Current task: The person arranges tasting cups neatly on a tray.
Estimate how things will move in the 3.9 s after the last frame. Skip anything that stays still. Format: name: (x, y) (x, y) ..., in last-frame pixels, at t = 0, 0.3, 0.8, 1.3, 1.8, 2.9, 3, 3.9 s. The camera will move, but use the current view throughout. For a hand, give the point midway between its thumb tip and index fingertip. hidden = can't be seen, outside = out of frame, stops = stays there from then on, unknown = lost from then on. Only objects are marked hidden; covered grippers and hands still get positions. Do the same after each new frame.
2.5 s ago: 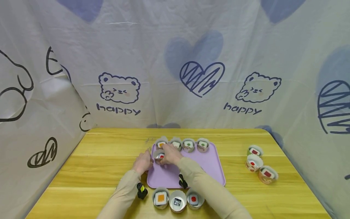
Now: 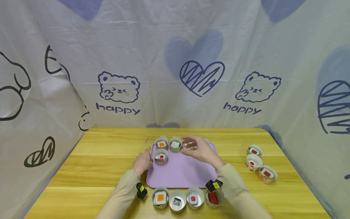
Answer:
right hand: (180, 143) (197, 142) (236, 144) (255, 147) (255, 147) (245, 144) (244, 145) unknown

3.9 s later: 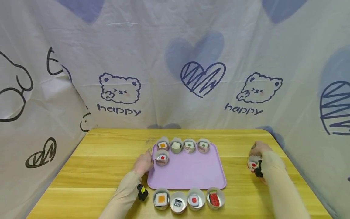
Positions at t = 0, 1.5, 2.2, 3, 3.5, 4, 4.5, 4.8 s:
green patterned tasting cup with dark red square sample: hidden (258, 133) (251, 133) (237, 132) (223, 134) (212, 135) (199, 138) (192, 141)

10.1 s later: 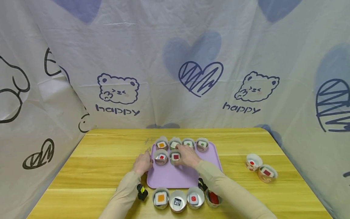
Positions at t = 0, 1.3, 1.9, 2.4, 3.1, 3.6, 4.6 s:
right hand: (174, 154) (195, 147) (227, 146) (245, 150) (248, 153) (243, 155) (244, 158)

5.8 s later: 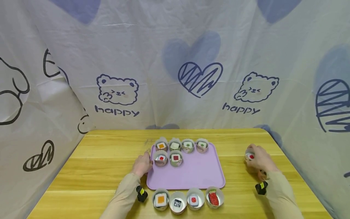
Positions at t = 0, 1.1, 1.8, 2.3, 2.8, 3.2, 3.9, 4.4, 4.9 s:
white patterned tasting cup with red dot sample: (250, 155) (253, 154) (242, 153) (228, 151) (220, 150) (216, 148) (209, 146) (204, 147) (201, 147)
right hand: (242, 154) (246, 150) (235, 150) (223, 149) (214, 147) (211, 146) (204, 144) (200, 146) (196, 145)

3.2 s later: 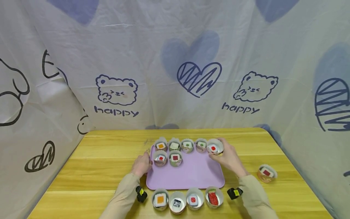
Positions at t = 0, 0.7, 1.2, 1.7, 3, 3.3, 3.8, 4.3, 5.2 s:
white patterned tasting cup with red dot sample: (215, 148) (208, 146) (204, 147) (200, 147) (194, 154) (193, 155) (193, 157) stops
right hand: (210, 145) (204, 144) (199, 145) (196, 145) (190, 151) (190, 151) (191, 152) (191, 155) (191, 155)

